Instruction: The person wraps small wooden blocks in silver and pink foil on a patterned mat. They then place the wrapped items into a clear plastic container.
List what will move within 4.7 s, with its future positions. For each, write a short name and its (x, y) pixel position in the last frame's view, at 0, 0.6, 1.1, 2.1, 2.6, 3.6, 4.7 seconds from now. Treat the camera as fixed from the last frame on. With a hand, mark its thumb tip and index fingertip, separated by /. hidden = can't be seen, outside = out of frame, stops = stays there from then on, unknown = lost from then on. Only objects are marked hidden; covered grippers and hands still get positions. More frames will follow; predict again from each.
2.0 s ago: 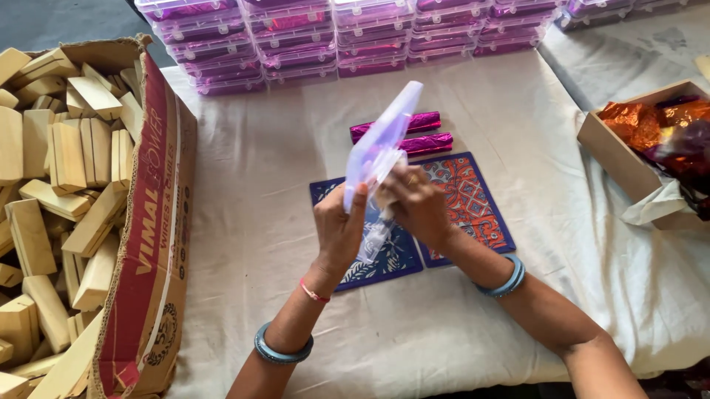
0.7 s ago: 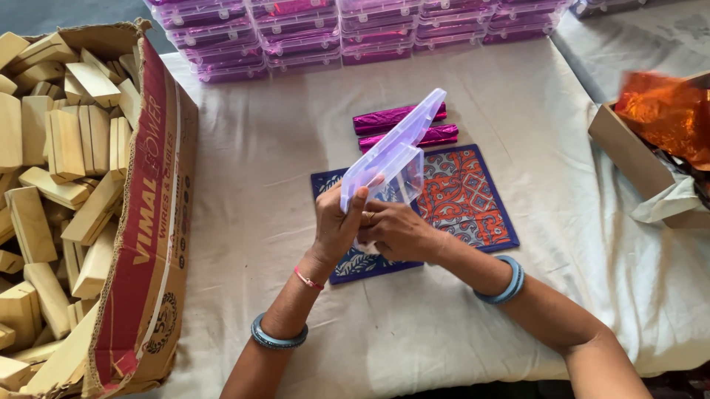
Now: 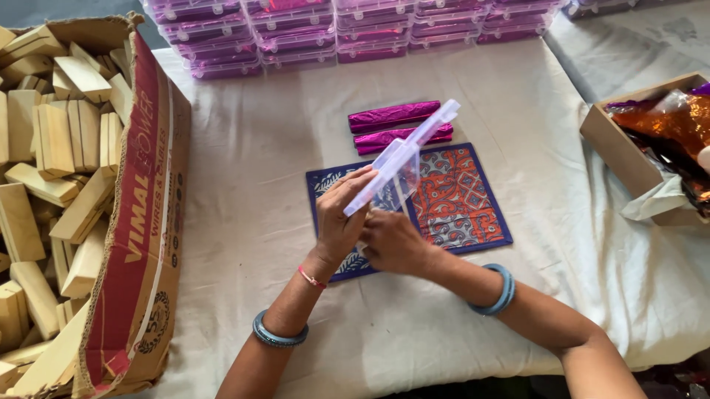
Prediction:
clear plastic hinged container: (394, 172) (378, 172) (385, 170) (389, 166) (379, 171) (356, 160) (321, 164)
white wiping cloth: (375, 204) (386, 172) (382, 204) (371, 248) (401, 177) (369, 239) (366, 242)
left hand: (369, 189)/(372, 174) (363, 180)/(370, 167) (366, 184)/(376, 173) (360, 188)/(375, 178) (361, 185)/(374, 175) (325, 172)/(339, 162) (276, 173)/(301, 162)
right hand: (368, 240)/(359, 231) (390, 192)/(388, 164) (381, 205)/(387, 189) (372, 237)/(354, 223) (397, 198)/(393, 176) (371, 234)/(365, 207) (363, 248)/(365, 235)

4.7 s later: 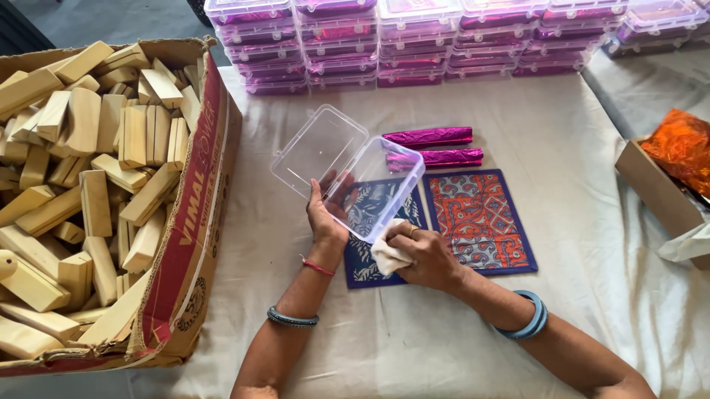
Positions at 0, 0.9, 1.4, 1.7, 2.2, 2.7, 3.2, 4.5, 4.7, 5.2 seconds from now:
clear plastic hinged container: (353, 175) (399, 196) (419, 203) (382, 191) (361, 178) (353, 169) (373, 168) (390, 191) (389, 199) (378, 204)
white wiping cloth: (389, 249) (435, 218) (428, 230) (432, 208) (435, 209) (413, 217) (416, 214) (573, 199) stops
left hand: (311, 180)/(334, 172) (362, 184)/(387, 182) (383, 191)/(398, 184) (346, 178)/(363, 176) (323, 172)/(342, 169) (332, 184)/(324, 169) (359, 189)/(348, 168) (350, 175)/(373, 172) (355, 183)/(365, 177) (334, 202)/(329, 185)
right hand: (387, 255)/(390, 243) (463, 193)/(431, 186) (451, 195)/(421, 195) (448, 194)/(433, 185) (445, 190)/(438, 184) (416, 229)/(411, 206) (394, 250)/(377, 239) (470, 201)/(474, 181) (432, 213)/(432, 203) (443, 193)/(444, 194)

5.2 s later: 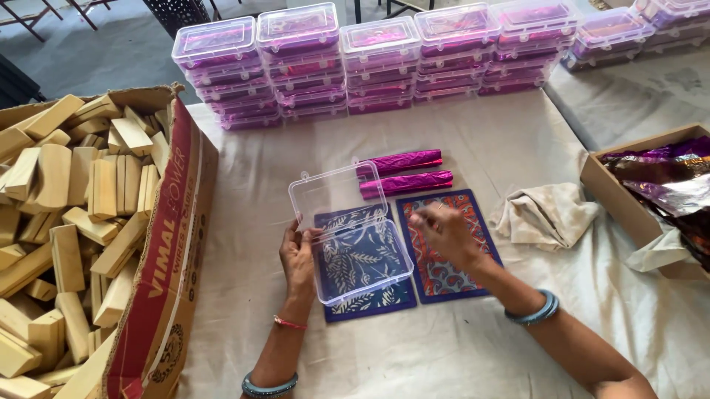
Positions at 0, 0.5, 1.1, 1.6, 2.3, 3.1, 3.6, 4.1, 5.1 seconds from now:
clear plastic hinged container: (351, 231) (346, 232) (344, 231) (345, 230) (389, 209) stops
pink foil-wrapped block: (406, 184) (397, 185) (399, 186) (403, 188) (397, 213) (388, 225) (386, 218) (390, 221) (390, 222)
left hand: (308, 231)/(302, 214) (304, 232)/(297, 214) (303, 231)/(298, 213) (304, 229)/(297, 210) (337, 196)/(331, 179) (368, 241)/(363, 214) (360, 236)/(357, 218) stops
right hand: (414, 216)/(416, 216) (402, 183)/(400, 173) (403, 187)/(400, 173) (405, 192)/(403, 178) (410, 220)/(405, 202) (391, 228)/(384, 214) (410, 214)/(404, 197) (422, 225)/(417, 209) (425, 226)/(427, 225)

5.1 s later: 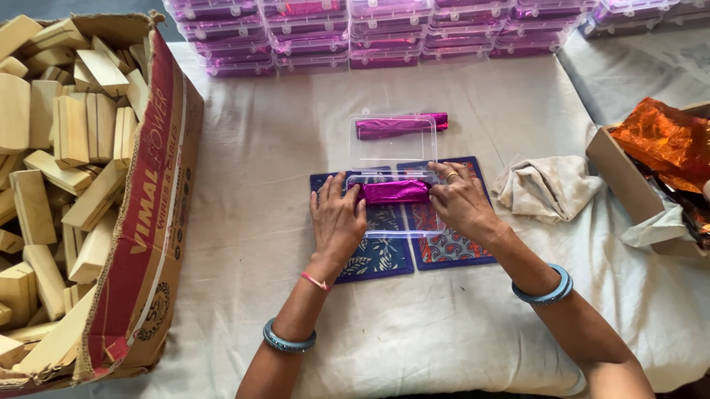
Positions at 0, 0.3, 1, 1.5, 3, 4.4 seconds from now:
clear plastic hinged container: (395, 178) (395, 178) (381, 174) (388, 171) stops
pink foil-wrapped block: (402, 125) (402, 125) (403, 127) (406, 128) (401, 215) (398, 214)
left hand: (362, 202)/(356, 186) (362, 204)/(358, 203) (345, 193)/(341, 180) (343, 191)/(337, 177) (357, 209)/(352, 207) (373, 205)/(360, 178)
right hand: (432, 199)/(433, 197) (428, 199)/(433, 198) (426, 120)/(425, 107) (422, 134)/(425, 123) (439, 214)/(438, 201) (444, 181)/(448, 163)

